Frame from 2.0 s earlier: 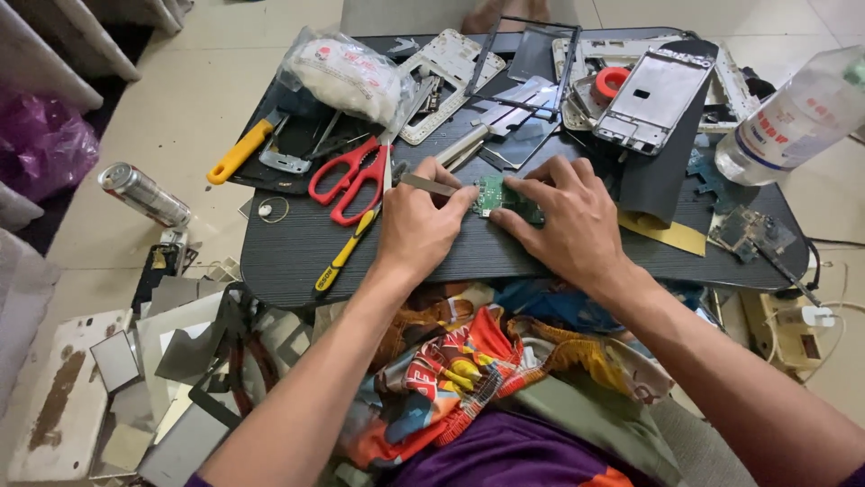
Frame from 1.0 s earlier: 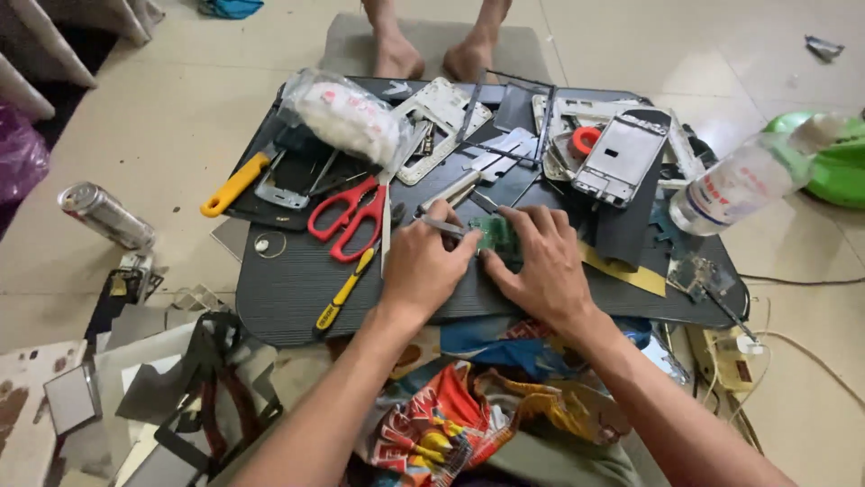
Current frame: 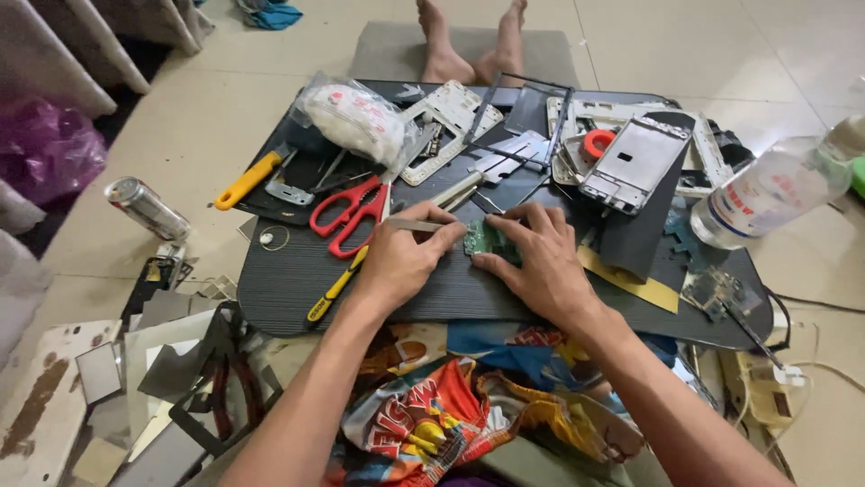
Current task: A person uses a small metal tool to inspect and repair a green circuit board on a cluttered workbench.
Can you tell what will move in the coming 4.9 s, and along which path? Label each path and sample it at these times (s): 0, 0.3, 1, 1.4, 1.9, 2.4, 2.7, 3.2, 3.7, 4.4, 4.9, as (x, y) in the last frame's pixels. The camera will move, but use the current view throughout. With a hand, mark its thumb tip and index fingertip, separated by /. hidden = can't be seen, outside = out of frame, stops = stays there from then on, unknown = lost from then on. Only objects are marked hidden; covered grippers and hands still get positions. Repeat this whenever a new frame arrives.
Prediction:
green circuit board: (489, 239) (489, 241) (489, 242) (492, 240) (490, 240) (489, 237) (488, 237) (493, 242) (476, 279) (485, 245) (483, 250)
right hand: (476, 260)/(487, 219) (476, 259)/(486, 221) (478, 258)/(485, 222) (479, 257)/(487, 221) (477, 257)/(487, 221) (478, 255)/(485, 218) (477, 255)/(490, 223) (477, 256)/(492, 216) (480, 252)/(495, 239) (462, 276)/(482, 215) (457, 281)/(478, 221)

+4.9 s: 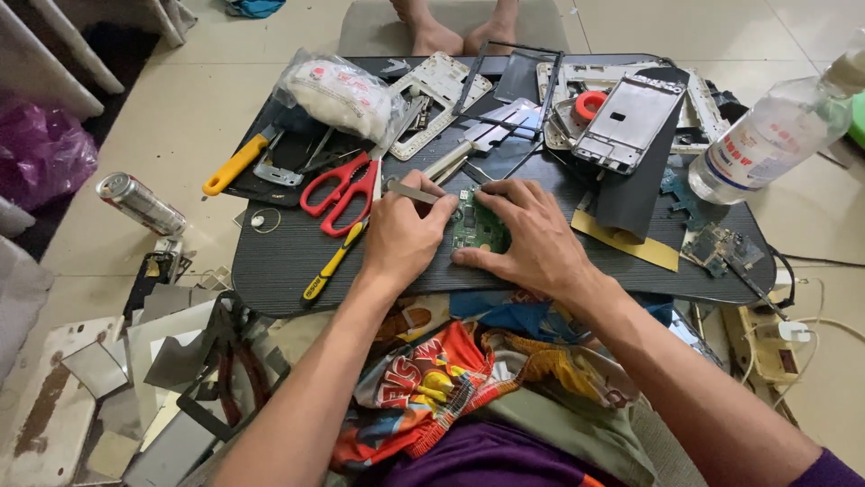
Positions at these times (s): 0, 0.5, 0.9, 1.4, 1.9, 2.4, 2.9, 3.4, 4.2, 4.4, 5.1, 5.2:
flat metal tweezers: (419, 195) (420, 199) (420, 198) (423, 198) (422, 202) (420, 196) (425, 190) (422, 183) (421, 192) (420, 193) (443, 231) (444, 238)
left hand: (452, 200)/(443, 201) (454, 204)/(445, 205) (455, 204)/(444, 206) (455, 203)/(448, 204) (456, 207)/(448, 209) (455, 199)/(446, 201) (458, 195)/(449, 197) (449, 195)/(444, 196) (455, 198)/(446, 200) (457, 197)/(448, 198) (462, 227)/(466, 224) (459, 230)/(469, 228)

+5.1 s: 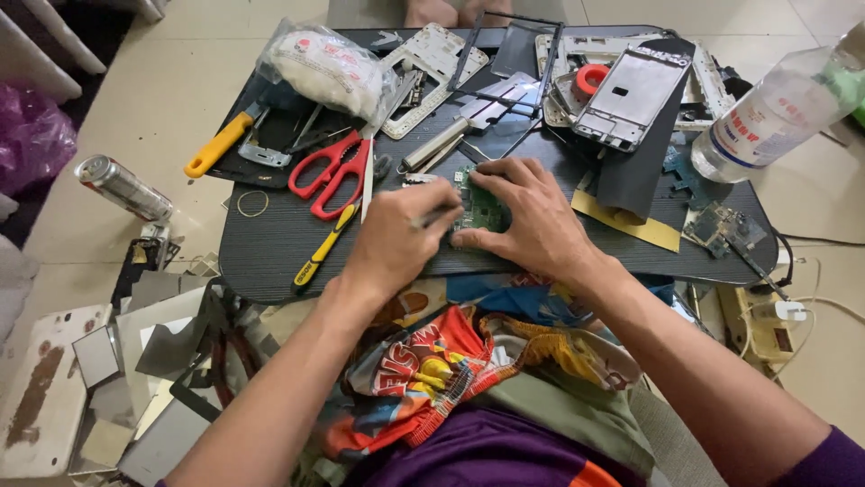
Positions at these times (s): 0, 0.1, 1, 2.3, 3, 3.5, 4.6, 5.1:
flat metal tweezers: (438, 215) (439, 222) (410, 176) (406, 157) (411, 168) (408, 163) (412, 171) (414, 171)
left hand: (457, 211)/(462, 208) (455, 214)/(465, 212) (451, 181)/(441, 181) (437, 173)/(434, 175) (444, 176)/(438, 178) stops

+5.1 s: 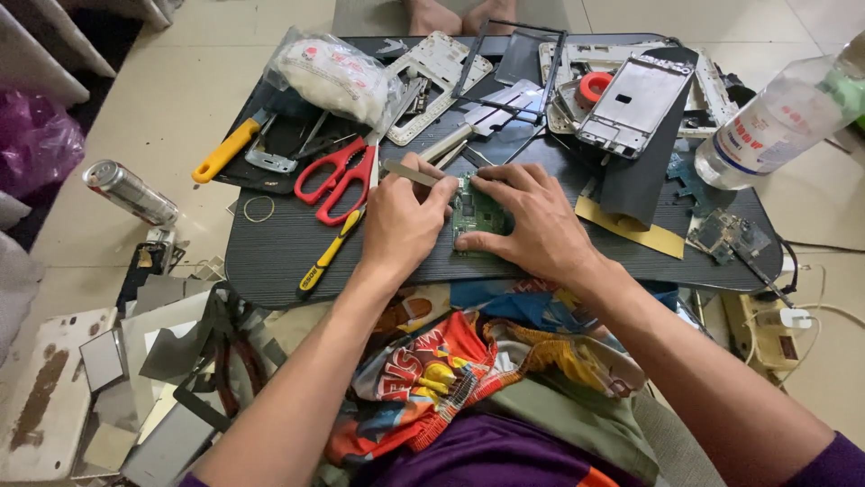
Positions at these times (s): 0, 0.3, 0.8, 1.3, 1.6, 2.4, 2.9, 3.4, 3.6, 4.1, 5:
flat metal tweezers: (416, 176) (418, 177) (416, 176) (418, 178) (420, 177) (422, 177) (419, 177) (439, 181) (431, 181) (412, 183) (423, 186)
left hand: (450, 182)/(444, 187) (452, 181)/(446, 186) (449, 179)/(445, 180) (448, 184)/(444, 184) (450, 182)/(444, 185) (452, 182)/(444, 184) (452, 181)/(444, 183) (459, 180)/(459, 186) (490, 229)/(471, 188) (454, 188)/(442, 182) (454, 187)/(446, 187)

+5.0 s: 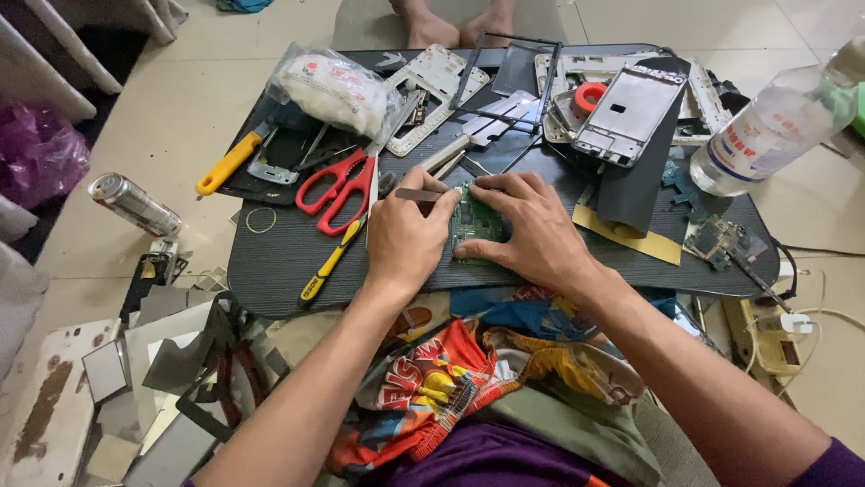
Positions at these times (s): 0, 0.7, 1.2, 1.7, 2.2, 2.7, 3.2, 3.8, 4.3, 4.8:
flat metal tweezers: (423, 195) (443, 203) (402, 187) (402, 193) (410, 197) (420, 191) stops
left hand: (454, 195)/(446, 195) (467, 203)/(458, 198) (441, 178)/(430, 177) (445, 188)/(436, 189) (454, 194)/(442, 193) (456, 194)/(446, 195) (455, 193)/(447, 195) (457, 193)/(449, 195) (453, 189)/(445, 193) (450, 190)/(444, 192)

